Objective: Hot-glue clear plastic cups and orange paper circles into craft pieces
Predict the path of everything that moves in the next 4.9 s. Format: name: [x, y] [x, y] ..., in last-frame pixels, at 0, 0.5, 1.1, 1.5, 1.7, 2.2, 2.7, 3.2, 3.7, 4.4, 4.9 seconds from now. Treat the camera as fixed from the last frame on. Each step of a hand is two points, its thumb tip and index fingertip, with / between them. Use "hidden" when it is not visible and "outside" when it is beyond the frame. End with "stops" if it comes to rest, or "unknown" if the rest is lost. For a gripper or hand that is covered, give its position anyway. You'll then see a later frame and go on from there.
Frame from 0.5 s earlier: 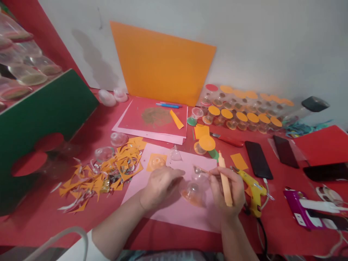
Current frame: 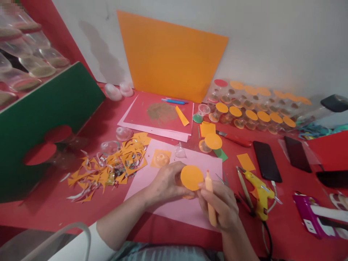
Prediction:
clear cup hourglass with orange paper ends: [191, 180] [195, 186] stops
light orange pen: [210, 199] [226, 194] [214, 196] [215, 199] [219, 197] [218, 196] [218, 197] [217, 197] [220, 197] [233, 197] [225, 195]
left hand: [201, 195]/[190, 179] [197, 193]/[196, 183] [195, 190]/[195, 183] [195, 190]/[194, 183] [194, 189]/[193, 184] [194, 188]/[193, 184] [194, 189]/[193, 184] [195, 189]/[194, 183] [195, 189]/[193, 184] [194, 190]/[191, 180] [194, 190]/[190, 181]
right hand: [205, 192]/[200, 196] [212, 186]/[209, 182] [203, 189]/[198, 187] [202, 191]/[198, 192] [205, 189]/[202, 186] [205, 189]/[203, 186] [205, 187]/[202, 186] [203, 190]/[200, 188] [206, 188]/[203, 188] [218, 189]/[217, 186] [210, 186]/[210, 186]

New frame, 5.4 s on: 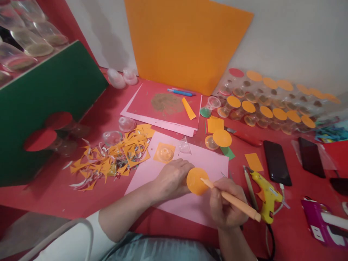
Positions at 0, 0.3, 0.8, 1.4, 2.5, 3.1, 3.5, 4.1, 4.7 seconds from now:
light orange pen: [231, 199] [231, 199] [231, 199] [228, 198] [232, 197] [232, 203] [232, 201] [238, 202] [235, 198]
right hand: [215, 187]/[214, 187] [215, 187]/[214, 187] [215, 187]/[215, 187] [212, 186]/[211, 186] [216, 185]/[214, 188] [214, 191]/[213, 193] [216, 190]/[215, 192] [220, 190]/[220, 196] [217, 189]/[216, 192]

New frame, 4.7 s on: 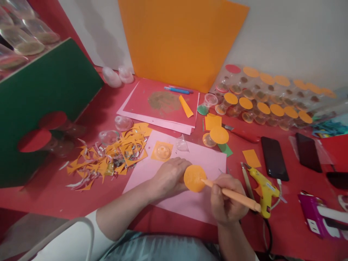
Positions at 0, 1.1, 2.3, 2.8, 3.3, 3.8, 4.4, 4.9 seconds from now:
clear cup hourglass with orange paper ends: [194, 179] [192, 173] [191, 171] [191, 170] [192, 173] [192, 173] [190, 174] [190, 176]
light orange pen: [232, 194] [235, 181] [225, 173] [221, 171] [221, 171] [220, 171] [222, 173] [222, 173]
left hand: [196, 185]/[192, 174] [191, 183]/[188, 173] [189, 179]/[186, 173] [189, 179]/[186, 172] [190, 180]/[185, 174] [191, 181]/[185, 174] [188, 181]/[185, 176] [188, 179]/[192, 171]
right hand: [214, 185]/[213, 189] [223, 173]/[222, 168] [217, 167]/[213, 163] [214, 167]/[212, 162] [212, 165]/[209, 162] [211, 166]/[207, 161] [214, 167]/[207, 162] [214, 168]/[210, 163]

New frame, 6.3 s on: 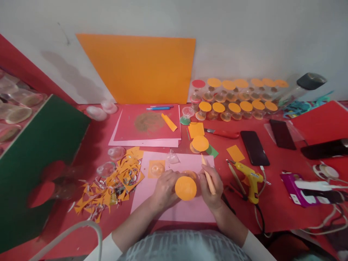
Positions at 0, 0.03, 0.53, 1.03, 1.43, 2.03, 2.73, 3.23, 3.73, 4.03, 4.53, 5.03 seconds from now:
clear cup hourglass with orange paper ends: [199, 145] [199, 145] [199, 145] [198, 146] [211, 145] [209, 147] [197, 146] stops
light orange pen: [208, 175] [208, 175] [216, 175] [203, 137] hidden hidden [215, 139] [229, 157] [216, 171] [208, 177] [202, 176] [190, 173]
left hand: [186, 185]/[186, 178] [186, 184]/[186, 179] [186, 185]/[187, 177] [187, 185]/[186, 179] [187, 185]/[187, 178] [186, 184]/[186, 177] [187, 181]/[183, 168] [160, 187]/[167, 180] [178, 164]/[177, 159] [178, 166]/[177, 165] [178, 170]/[177, 165] [177, 176]/[175, 169]
right hand: [203, 174]/[200, 167] [203, 173]/[200, 167] [207, 175]/[210, 164] [191, 147]/[197, 134] [222, 136]/[214, 136] [218, 140]/[215, 137] [199, 150]/[211, 134] [213, 170]/[229, 152] [234, 189]/[216, 171] [233, 182]/[210, 178] [225, 180]/[203, 176] [211, 175]/[201, 167]

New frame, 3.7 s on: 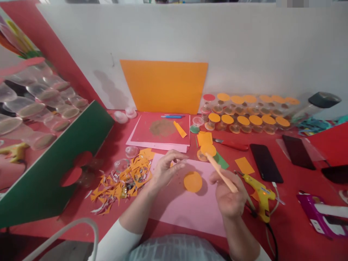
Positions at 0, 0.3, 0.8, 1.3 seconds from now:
light orange pen: [222, 173] [213, 177] [208, 176] [197, 174]
left hand: [186, 163]/[186, 160] [186, 166]/[185, 166] [186, 168]/[185, 166] [184, 173]/[183, 169]
right hand: [239, 191]/[222, 172] [238, 183]/[215, 177] [230, 182]/[209, 176] [217, 177]/[207, 169]

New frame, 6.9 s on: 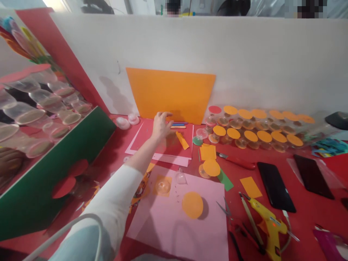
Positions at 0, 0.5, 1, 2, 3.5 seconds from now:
clear cup hourglass with orange paper ends: [209, 169] [209, 169] [209, 169] [209, 168] [310, 133]
left hand: [170, 123]/[172, 118] [181, 187]/[183, 177] [199, 235]/[199, 183] [193, 207]/[195, 187] unknown

